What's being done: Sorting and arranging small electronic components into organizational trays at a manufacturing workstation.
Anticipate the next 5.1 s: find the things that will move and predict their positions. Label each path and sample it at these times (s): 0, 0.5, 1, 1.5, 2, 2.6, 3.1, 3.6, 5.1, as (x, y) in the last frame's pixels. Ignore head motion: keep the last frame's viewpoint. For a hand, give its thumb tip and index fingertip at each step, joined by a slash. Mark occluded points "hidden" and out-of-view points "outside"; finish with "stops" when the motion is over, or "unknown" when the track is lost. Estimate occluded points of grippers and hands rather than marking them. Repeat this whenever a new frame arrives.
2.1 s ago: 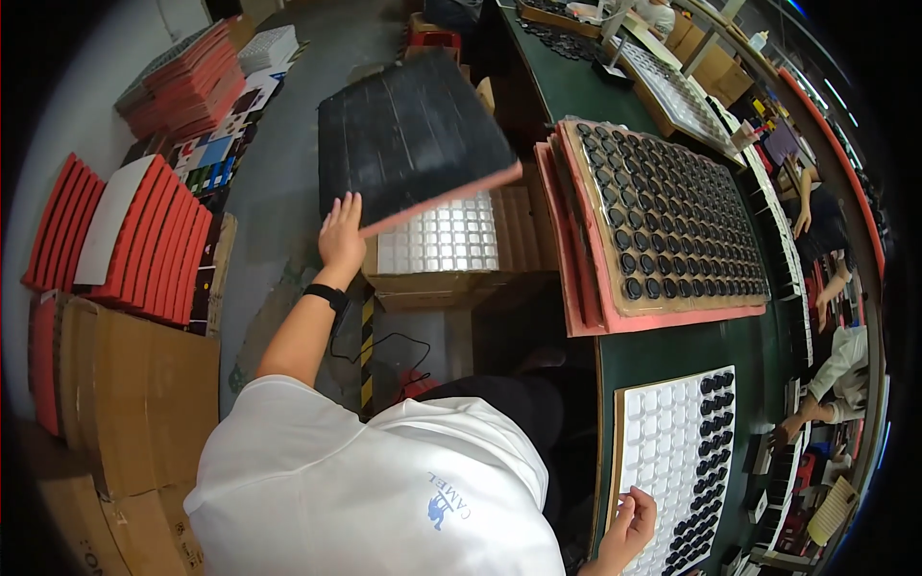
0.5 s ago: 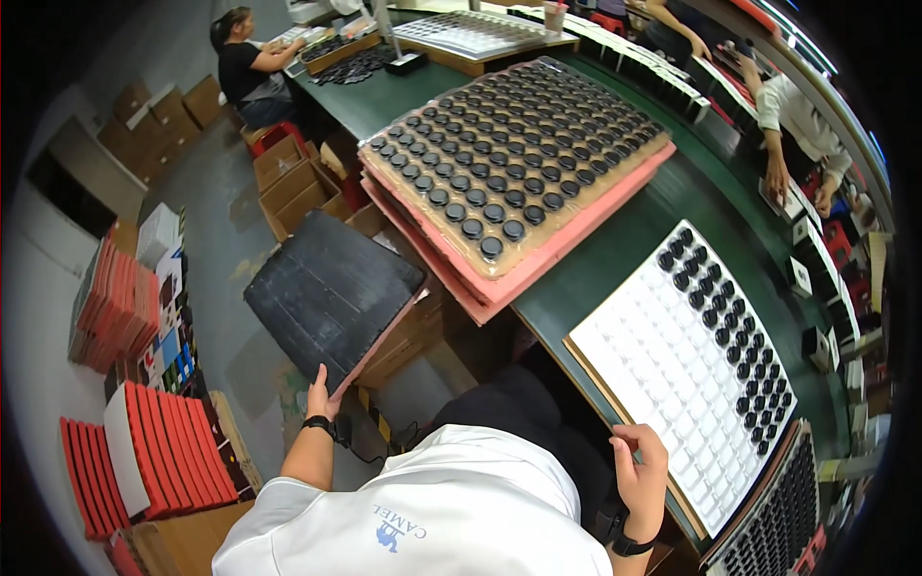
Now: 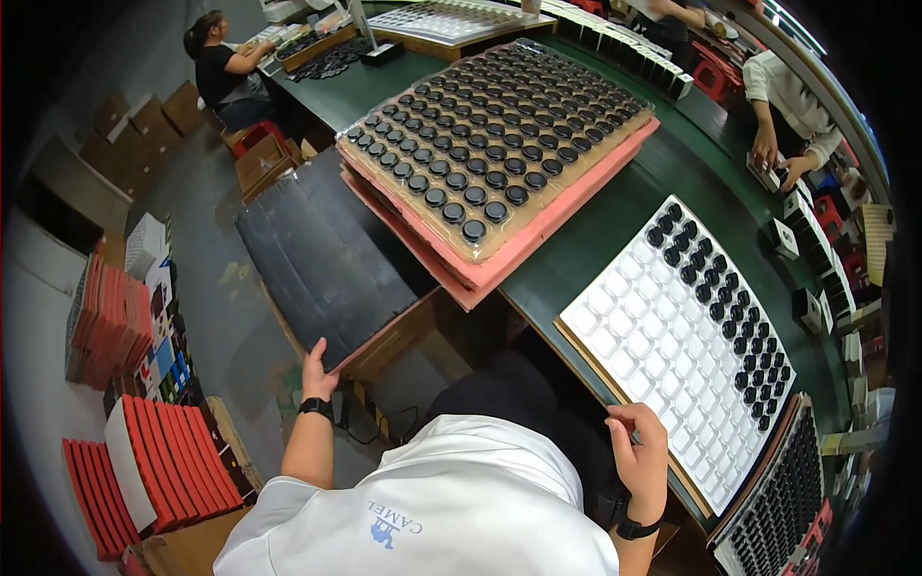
pink foam tray with black underside: (331, 262) (360, 280) (338, 281) (312, 248) (351, 280) (405, 290) stops
left hand: (323, 339)/(324, 332) (364, 337)/(370, 340) (329, 317)/(334, 328) (309, 292)/(319, 303) (360, 325)/(358, 329) (412, 279)/(393, 256) (459, 263)/(454, 227) (460, 258)/(465, 243) (410, 175)/(442, 165)
right hand: (614, 422)/(616, 414) (612, 423)/(614, 413) (602, 406)/(606, 400) (597, 401)/(603, 398) (609, 408)/(613, 396) (600, 410)/(595, 401) (566, 370)/(558, 360) (514, 309)/(500, 284) (505, 229)/(499, 217)

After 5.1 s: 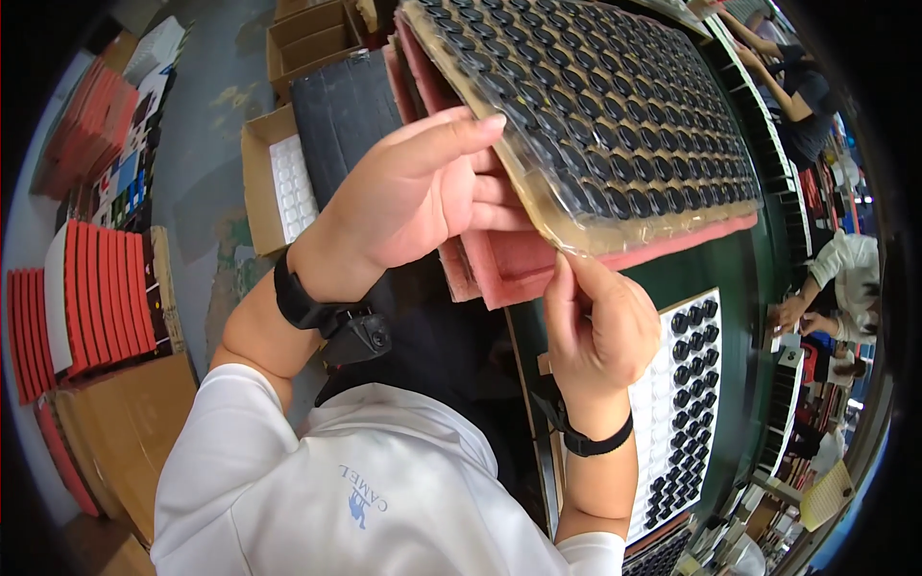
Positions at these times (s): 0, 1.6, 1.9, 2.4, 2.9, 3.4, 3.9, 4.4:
clear plastic tray of black round parts: (612, 108) (595, 113) (591, 114) (604, 88) (644, 66) (646, 63) (636, 59) (602, 100)
cardboard sheet with handwriting: (555, 122) (532, 94) (524, 117) (529, 96) (553, 73) (544, 62) (547, 55) (521, 110)
plain-faced cardboard sheet: hidden hidden hidden (728, 229) (719, 202) (692, 162) (684, 164) (677, 119)
left hand: (490, 118)/(539, 125) (483, 27)/(534, 54) (494, 64)/(551, 84) (466, 92)/(512, 84) (477, 82)/(533, 85) (475, 93)/(529, 76) (485, 69)/(540, 65) (434, 123)/(475, 119)
right hand: (566, 262)/(574, 253) (512, 321)/(523, 275) (525, 319)/(539, 272) (677, 212)/(683, 167) (701, 180)/(719, 138) (664, 149)/(705, 134) (692, 181)/(717, 144) (677, 228)/(671, 200)

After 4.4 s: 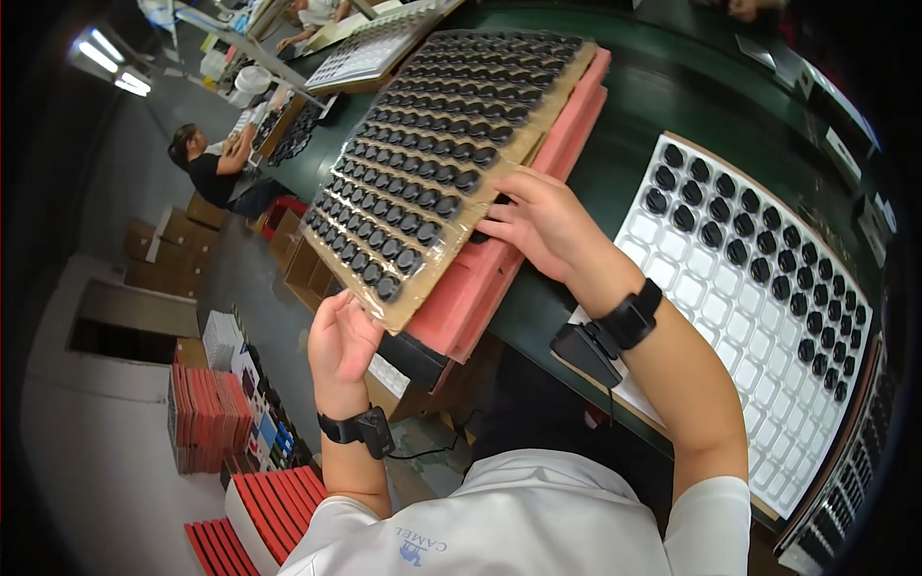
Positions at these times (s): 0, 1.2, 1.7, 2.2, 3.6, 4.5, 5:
pink foam tray with black underside: (411, 357) (411, 357) (411, 357) (411, 357) (283, 352) (380, 344) (387, 344)
clear plastic tray of black round parts: (439, 151) (432, 158) (436, 162) (409, 183) (389, 185) (391, 183) (397, 188)
left hand: (340, 295)/(361, 269) (322, 310)/(341, 274) (347, 326)/(369, 291) (360, 348)/(369, 341) (346, 400)/(323, 380) (415, 428)/(406, 412) (412, 393)/(428, 392)
right hand: (495, 179)/(480, 170) (513, 246)/(496, 236) (485, 276)/(471, 266) (499, 281)/(481, 266) (509, 261)/(493, 250) (515, 259)/(503, 246) (520, 262)/(505, 248)

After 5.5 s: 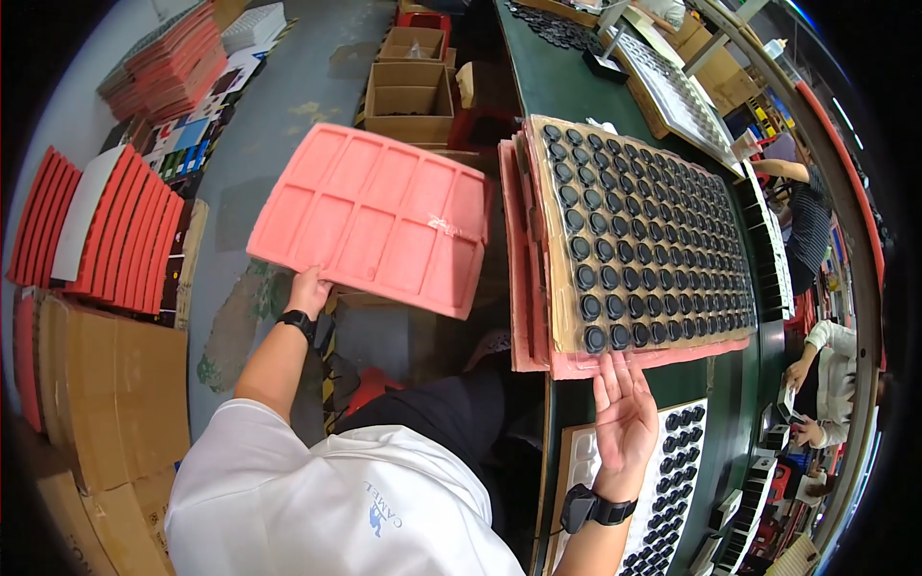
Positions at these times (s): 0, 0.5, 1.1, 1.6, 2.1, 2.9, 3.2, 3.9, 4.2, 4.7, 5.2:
pink foam tray with black underside: (377, 219) (395, 233) (374, 224) stops
clear plastic tray of black round parts: (648, 238) (647, 236) (668, 257) (646, 249) (648, 246) (644, 243) (643, 240) (635, 250) (648, 241) (636, 242) (643, 246)
left hand: (321, 263)/(320, 256) (319, 253)/(306, 248) (516, 238)/(516, 225) (506, 233)/(500, 228) (527, 248)/(528, 248) (509, 198)/(500, 212) (512, 200)/(506, 209) (504, 248)/(504, 252) (515, 239)/(514, 245) (523, 240)/(514, 249) (545, 218)/(535, 220)
right hand: (641, 384)/(627, 351) (640, 382)/(627, 351) (618, 386)/(609, 354) (578, 396)/(571, 364) (712, 399)/(708, 388) (377, 569)/(371, 572) (450, 521)/(445, 520) (749, 279)/(745, 282) (732, 266)/(732, 270) (729, 260)/(726, 276) (737, 272)/(735, 282)

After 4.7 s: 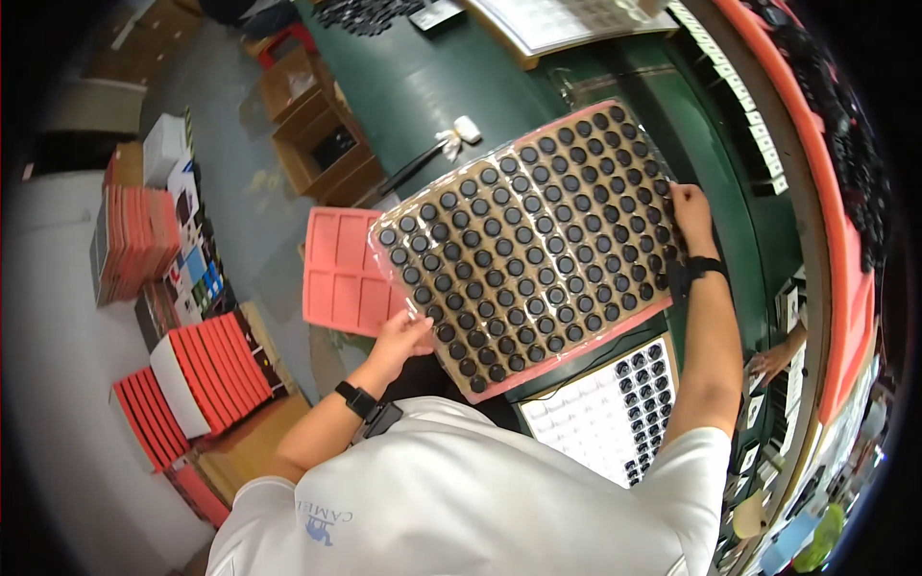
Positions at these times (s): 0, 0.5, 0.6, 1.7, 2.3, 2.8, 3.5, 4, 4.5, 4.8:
clear plastic tray of black round parts: (530, 248) (534, 252) (534, 253) (542, 272) (503, 263) (472, 281) (491, 248) (492, 255) stops
left hand: (426, 320)/(425, 324) (427, 308)/(427, 303) (422, 304)/(422, 296) (389, 258)/(392, 250) (339, 302)/(337, 293) (350, 301)/(349, 296) (395, 238)/(395, 234) (397, 245)/(396, 242) stops
right hand: (672, 182)/(677, 194) (686, 192)/(690, 200) (688, 197)/(690, 205) (685, 287)/(677, 292) (606, 266)/(605, 271) (565, 287)/(567, 289) (591, 294)/(590, 300) stops

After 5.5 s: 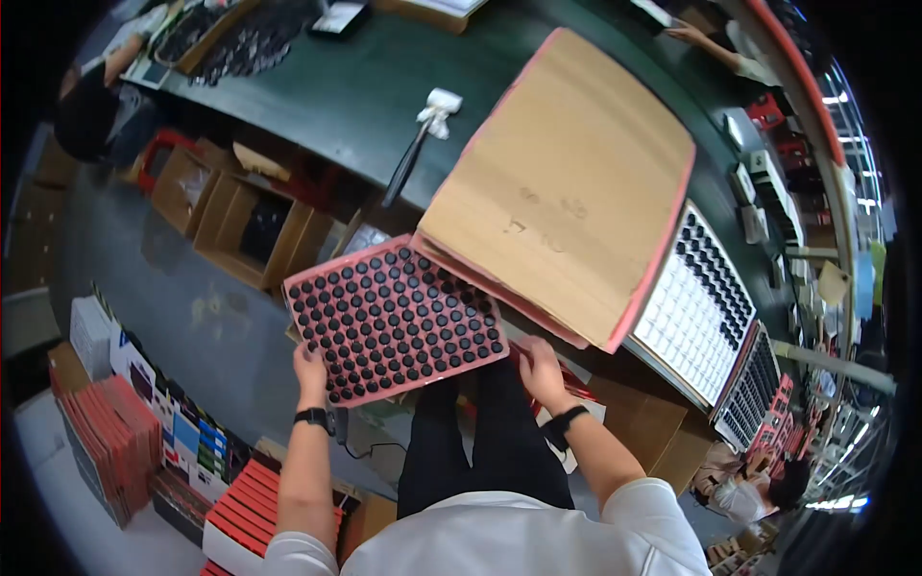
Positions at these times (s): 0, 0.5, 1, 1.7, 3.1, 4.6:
clear plastic tray of black round parts: (396, 320) (443, 339) stops
cardboard sheet with handwriting: (533, 230) (533, 230) (512, 219) (331, 255) (477, 369) (363, 481)
plain-faced cardboard sheet: (602, 115) (602, 115) (602, 115) (589, 126) (508, 186) (369, 468)
left hand: (315, 347)/(303, 342) (477, 323)/(474, 310) (500, 279)/(492, 255) (328, 374)/(326, 341) (462, 364)/(439, 292) (294, 399)/(295, 398)
right hand: (526, 354)/(529, 337) (583, 339)/(585, 309) (627, 304)/(631, 276) (617, 230)/(619, 197) (664, 338)/(667, 328) (489, 461)/(484, 419)

